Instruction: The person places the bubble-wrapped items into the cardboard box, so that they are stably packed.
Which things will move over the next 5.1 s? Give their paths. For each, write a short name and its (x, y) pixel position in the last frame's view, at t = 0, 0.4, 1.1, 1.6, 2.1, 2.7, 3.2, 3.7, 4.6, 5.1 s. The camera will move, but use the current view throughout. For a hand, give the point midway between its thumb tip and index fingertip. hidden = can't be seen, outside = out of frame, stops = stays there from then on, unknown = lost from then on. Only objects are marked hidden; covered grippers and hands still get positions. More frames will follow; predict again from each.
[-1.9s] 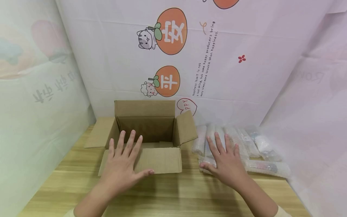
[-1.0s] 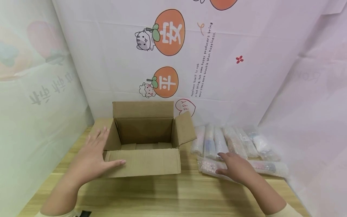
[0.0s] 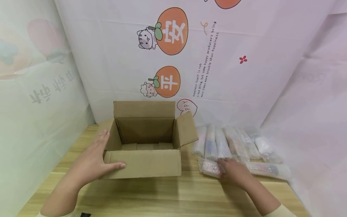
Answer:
bubble-wrapped pinkish tube: (219, 169) (220, 158) (222, 118) (198, 98) (167, 94) (147, 110) (145, 119) (145, 125) (150, 146) (150, 146)
right hand: (222, 170) (222, 156) (225, 118) (203, 101) (172, 97) (151, 111) (149, 120) (149, 125) (159, 118) (182, 108)

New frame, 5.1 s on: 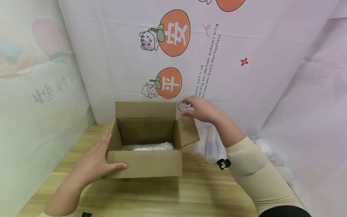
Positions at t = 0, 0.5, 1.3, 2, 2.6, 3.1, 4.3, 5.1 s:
bubble-wrapped tube with pink and blue print: (263, 170) (263, 170) (263, 170) (263, 170) (261, 170) (260, 172) (235, 138) (214, 116)
right hand: (184, 109) (212, 112) (245, 136) (261, 159) (261, 167) (261, 170) (242, 140) (219, 117)

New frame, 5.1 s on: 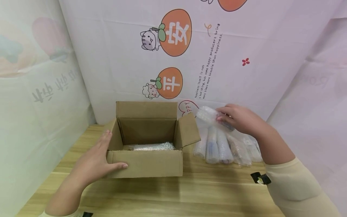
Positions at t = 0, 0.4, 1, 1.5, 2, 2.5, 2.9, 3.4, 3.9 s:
bubble-wrapped tube with pink and blue print: (216, 119) (202, 108) (171, 110) (155, 130) (151, 143) (147, 143) hidden hidden hidden
right hand: (220, 117) (207, 107) (174, 111) (153, 127) (149, 141) (149, 144) (152, 138) (174, 116) (198, 108)

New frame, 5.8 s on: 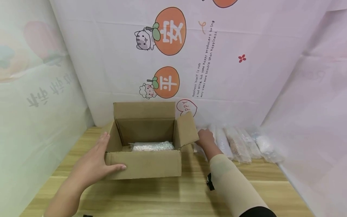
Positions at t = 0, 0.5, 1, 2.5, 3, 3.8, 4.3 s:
bubble-wrapped pale pink tube: (199, 145) (201, 144) (205, 141) (200, 99) (174, 97) (150, 114) (150, 122)
right hand: (201, 137) (204, 139) (207, 136) (205, 100) (181, 98) (155, 113) (154, 120)

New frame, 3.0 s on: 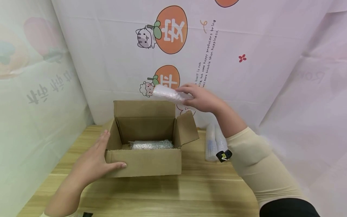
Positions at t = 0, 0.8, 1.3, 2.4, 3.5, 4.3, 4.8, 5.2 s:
bubble-wrapped pale pink tube: (175, 95) (151, 112) (150, 120) (152, 138) stops
right hand: (182, 97) (155, 111) (154, 119) (171, 105) (211, 113) (215, 132) (215, 137) (213, 139)

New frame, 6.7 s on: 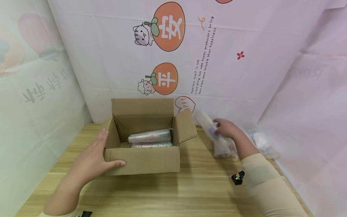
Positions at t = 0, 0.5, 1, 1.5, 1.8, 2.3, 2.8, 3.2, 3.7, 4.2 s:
bubble-wrapped white tube with blue label: (209, 128) (210, 117) (202, 104) (182, 101) (168, 105) (150, 125) (145, 139) hidden hidden hidden
right hand: (217, 126) (217, 113) (209, 101) (190, 99) (176, 104) (158, 122) (152, 136) (154, 138) (162, 128) (181, 111)

